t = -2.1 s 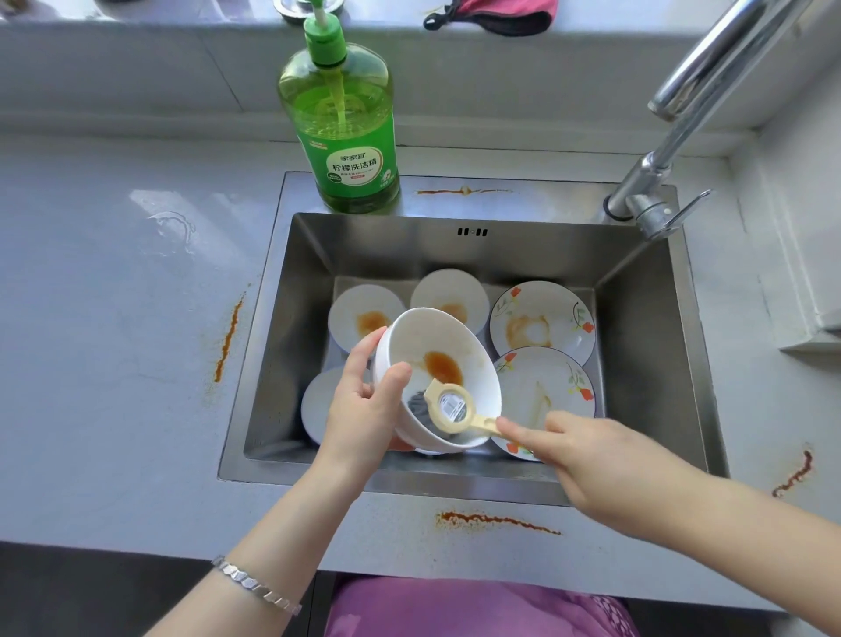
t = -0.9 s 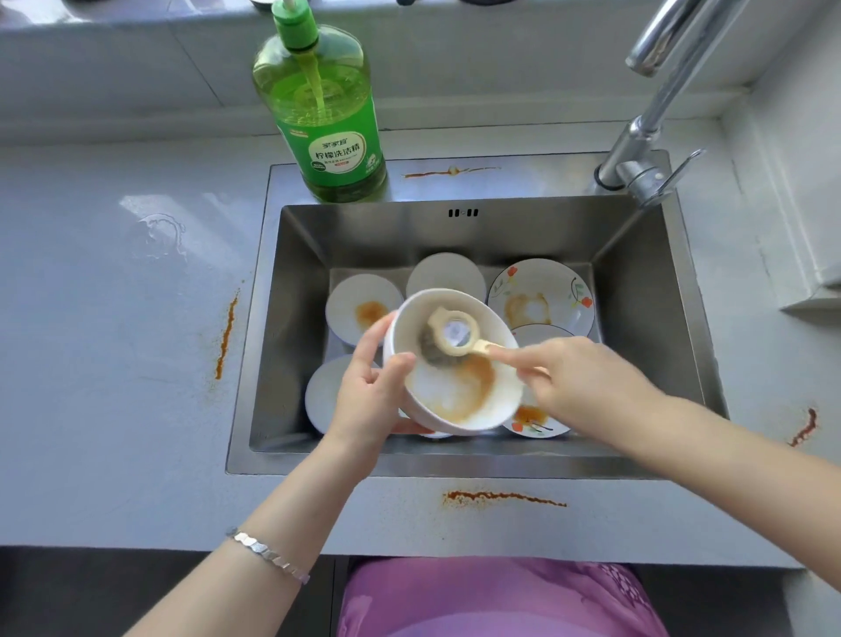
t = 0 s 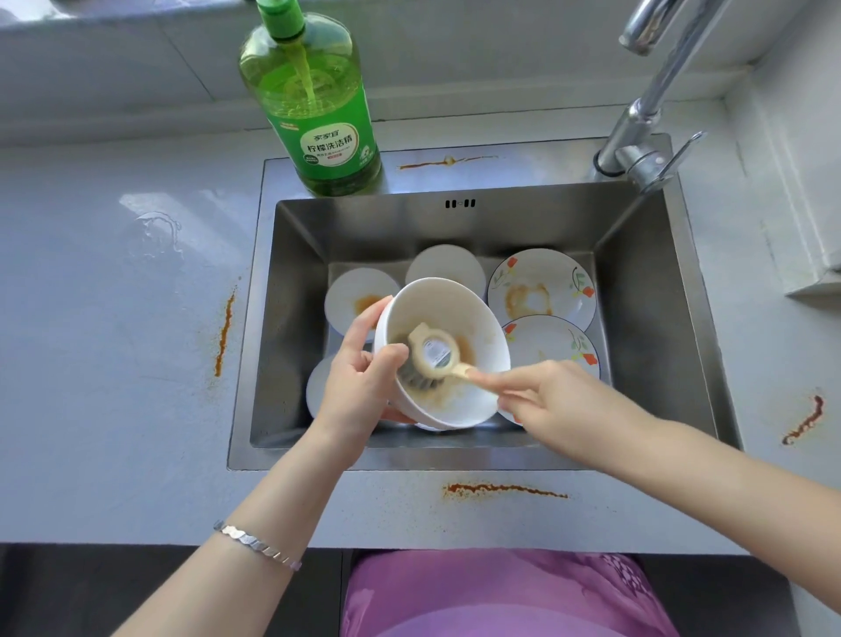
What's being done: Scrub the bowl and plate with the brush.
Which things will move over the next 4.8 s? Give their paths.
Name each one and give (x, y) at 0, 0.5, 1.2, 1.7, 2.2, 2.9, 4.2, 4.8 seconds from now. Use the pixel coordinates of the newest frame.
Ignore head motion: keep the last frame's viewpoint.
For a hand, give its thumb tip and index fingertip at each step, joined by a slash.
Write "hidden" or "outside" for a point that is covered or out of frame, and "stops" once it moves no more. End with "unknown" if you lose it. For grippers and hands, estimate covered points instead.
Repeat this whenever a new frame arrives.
white ceramic bowl: (443, 353) (441, 394) (420, 370) (462, 318) (407, 287) (433, 378) (426, 374) (441, 402)
long-handled beige dish brush: (473, 374) (510, 416) (564, 337) (547, 366) (555, 303) (494, 394) (513, 405) (534, 370)
left hand: (402, 349)/(400, 297) (420, 360)/(435, 316) (381, 336)/(399, 310) (428, 245)/(426, 260) (371, 281)/(352, 231) (406, 345)/(425, 300) (408, 324)/(429, 314) (417, 345)/(427, 346)
right hand: (501, 382)/(454, 360) (535, 409)/(496, 422) (565, 361)/(556, 317) (508, 357)/(519, 303) (559, 304)/(541, 270) (510, 389)/(476, 391) (535, 398)/(481, 386) (499, 377)/(503, 325)

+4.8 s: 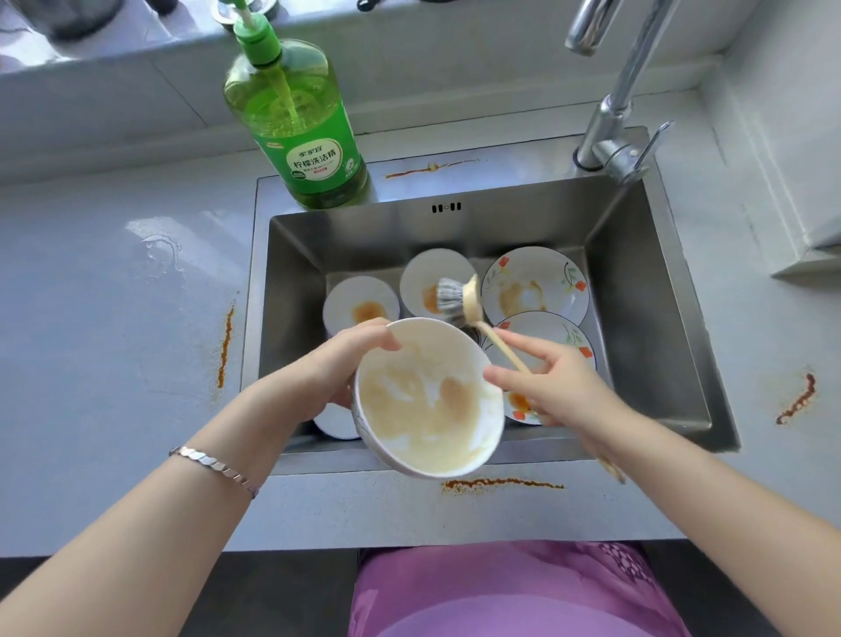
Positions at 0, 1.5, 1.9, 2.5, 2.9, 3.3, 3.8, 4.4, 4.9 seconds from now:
white ceramic bowl: (428, 397) (410, 312) (421, 338) (423, 361) (434, 375) (437, 385) (413, 345) (473, 352) (431, 355)
long-handled beige dish brush: (515, 361) (525, 295) (482, 386) (481, 405) (510, 324) (509, 342) (536, 356) (548, 381) (532, 339)
left hand: (401, 343)/(414, 344) (371, 309)/(367, 243) (384, 315)/(407, 270) (393, 322)/(417, 293) (392, 337)/(414, 333) (403, 337)/(430, 326) (363, 341)/(375, 317) (501, 403)/(484, 354) (448, 368)/(434, 345)
right hand: (481, 370)/(483, 320) (542, 308)/(517, 274) (490, 376)/(457, 379) (493, 400)/(457, 403) (543, 355)/(478, 340) (530, 359)/(478, 356) (517, 342)/(505, 316) (510, 336)/(516, 315) (533, 356)/(502, 318)

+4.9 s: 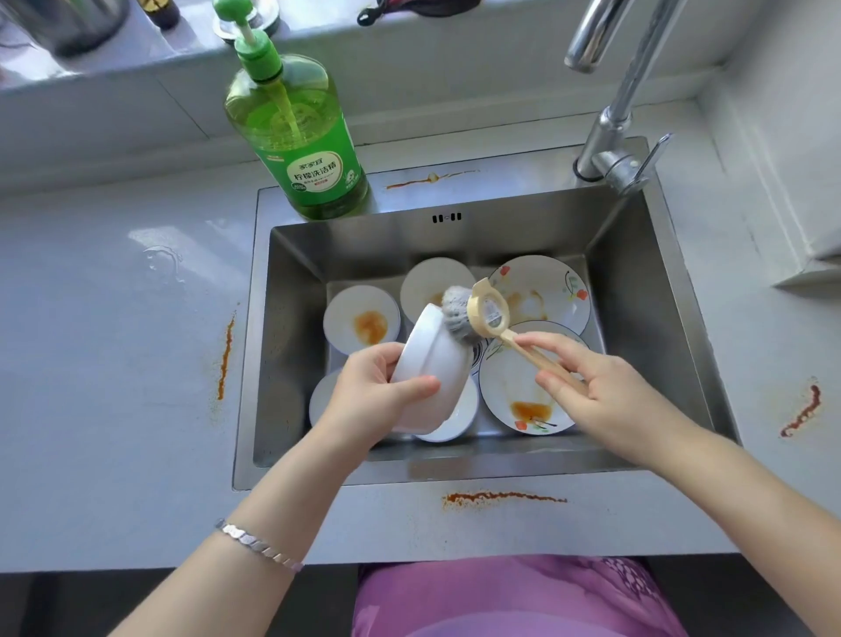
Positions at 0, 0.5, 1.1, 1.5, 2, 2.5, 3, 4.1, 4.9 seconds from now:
white ceramic bowl: (431, 370) (426, 377) (428, 368) (402, 321) (406, 292) (395, 269) (391, 265) (396, 382) (401, 341)
long-handled beige dish brush: (534, 355) (510, 362) (519, 342) (467, 381) (474, 314) (486, 328) (470, 364) (481, 364) (503, 333)
left hand: (449, 384)/(435, 360) (439, 393)/(435, 365) (429, 386)/(424, 356) (394, 304)/(403, 301) (398, 273)/(398, 268) (389, 256)/(384, 249) (381, 258)/(376, 249) (404, 375)/(406, 360) (390, 326)/(385, 317)
right hand: (534, 371)/(503, 333) (500, 366)/(473, 350) (517, 350)/(489, 329) (481, 398)/(451, 366) (478, 330)/(461, 294) (489, 342)/(480, 307) (467, 374)/(455, 336) (486, 366)/(460, 338) (504, 339)/(488, 312)

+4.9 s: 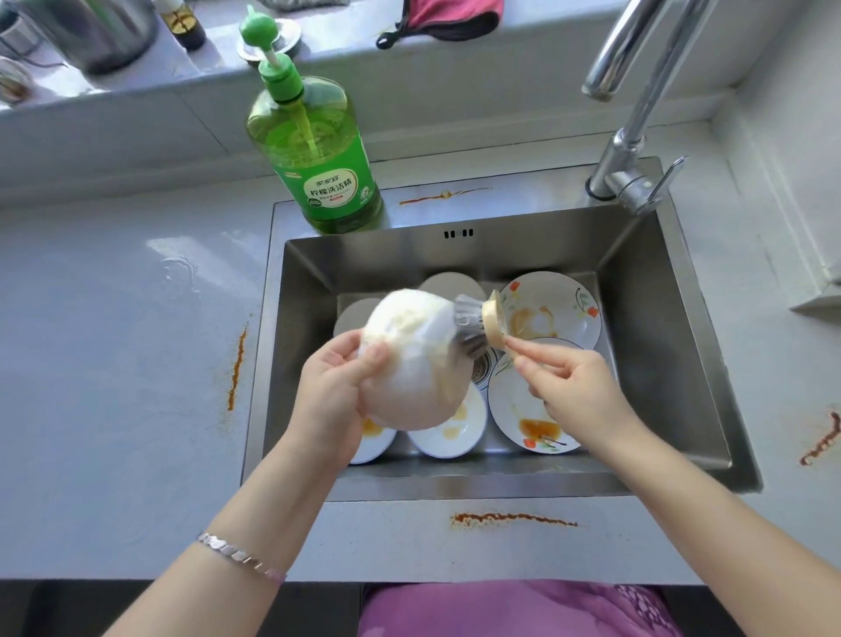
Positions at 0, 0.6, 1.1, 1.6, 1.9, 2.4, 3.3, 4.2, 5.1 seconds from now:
white ceramic bowl: (414, 359) (420, 355) (416, 352) (422, 368) (422, 367) (420, 368) (437, 413) (444, 438) (444, 438)
long-handled beige dish brush: (515, 352) (515, 360) (511, 381) (496, 381) (482, 381) (522, 363) (552, 394) (506, 328) (560, 315)
blue-rimmed white bowl: (452, 288) (452, 288) (452, 288) (452, 288) (452, 288) (452, 288) (452, 288) (437, 270) (443, 285)
left hand: (403, 344)/(398, 334) (393, 335)/(404, 324) (394, 327)/(398, 319) (404, 340)/(408, 332) (403, 341)/(412, 334) (409, 344)/(412, 333) (452, 433)/(448, 431) (439, 342)/(424, 330) (413, 357)/(413, 311)
right hand: (516, 358)/(501, 330) (515, 368)/(500, 341) (508, 391)/(492, 363) (499, 390)/(474, 359) (489, 396)/(460, 371) (522, 369)/(504, 345) (556, 393)/(542, 378) (507, 331)/(496, 314) (529, 324)/(540, 266)

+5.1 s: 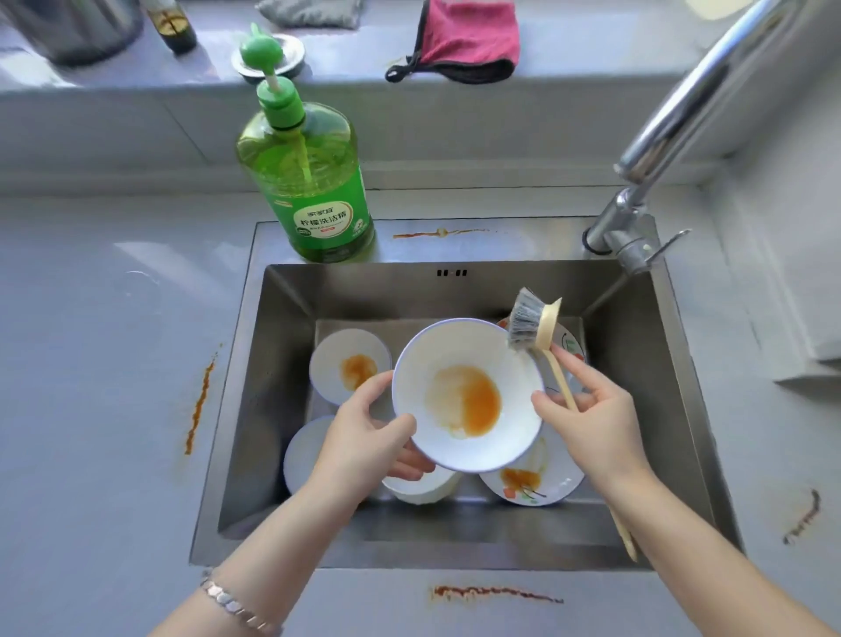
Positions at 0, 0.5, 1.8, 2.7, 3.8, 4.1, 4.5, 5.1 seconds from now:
long-handled beige dish brush: (565, 387) (578, 438) (469, 521) (461, 530) (540, 478) (556, 474) (583, 466) (498, 510)
blue-rimmed white bowl: (468, 394) (480, 516) (461, 575) (432, 574) (459, 541) (491, 457) (460, 456) (444, 562)
left hand: (404, 421)/(405, 366) (425, 454)/(396, 393) (417, 470)/(404, 405) (385, 463)/(404, 397) (406, 426)/(424, 408) (461, 491)/(407, 401) (404, 430)/(366, 363) (401, 457)/(409, 393)
right hand: (530, 392)/(546, 333) (569, 441)/(550, 398) (487, 528)/(464, 510) (470, 529)/(447, 531) (495, 466)/(499, 417) (518, 446)/(528, 403) (570, 410)/(547, 399) (518, 504)/(470, 493)

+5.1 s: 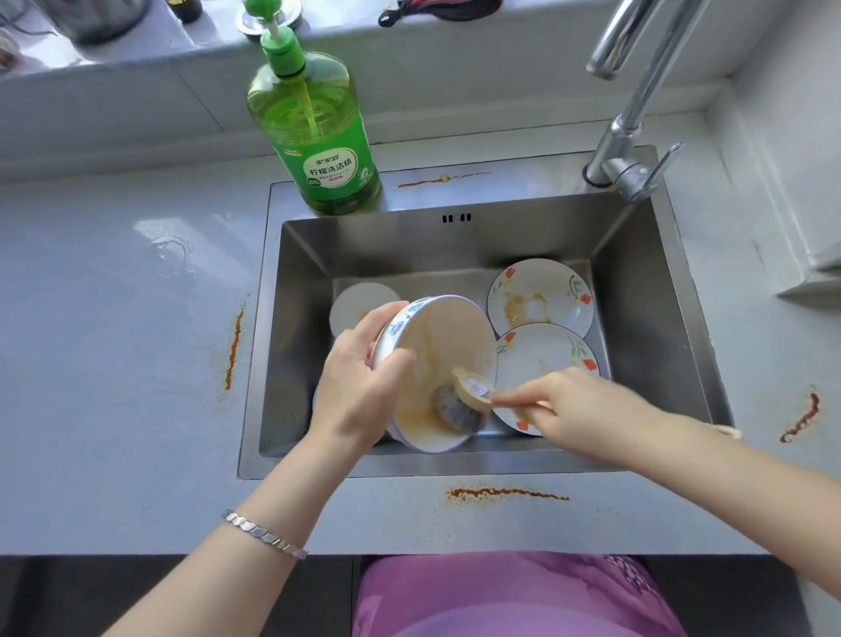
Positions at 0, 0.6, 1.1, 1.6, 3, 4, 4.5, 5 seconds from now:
long-handled beige dish brush: (499, 402) (489, 402) (561, 339) (546, 394) (475, 409) (514, 381) (485, 383) (477, 378)
blue-rimmed white bowl: (435, 373) (413, 371) (406, 363) (463, 327) (436, 366) (438, 374) (458, 340) (462, 330)
left hand: (408, 348)/(414, 303) (382, 341)/(395, 310) (376, 331)/(390, 307) (432, 279)/(402, 259) (418, 331)/(428, 297) (406, 328)/(425, 317) (420, 326)/(413, 295) (405, 309)/(412, 284)
right hand: (516, 395)/(474, 390) (497, 393)/(460, 390) (561, 346)/(546, 315) (506, 363)/(511, 315) (473, 406)/(439, 404) (519, 369)/(472, 355) (462, 339)/(449, 310) (455, 336)/(443, 302)

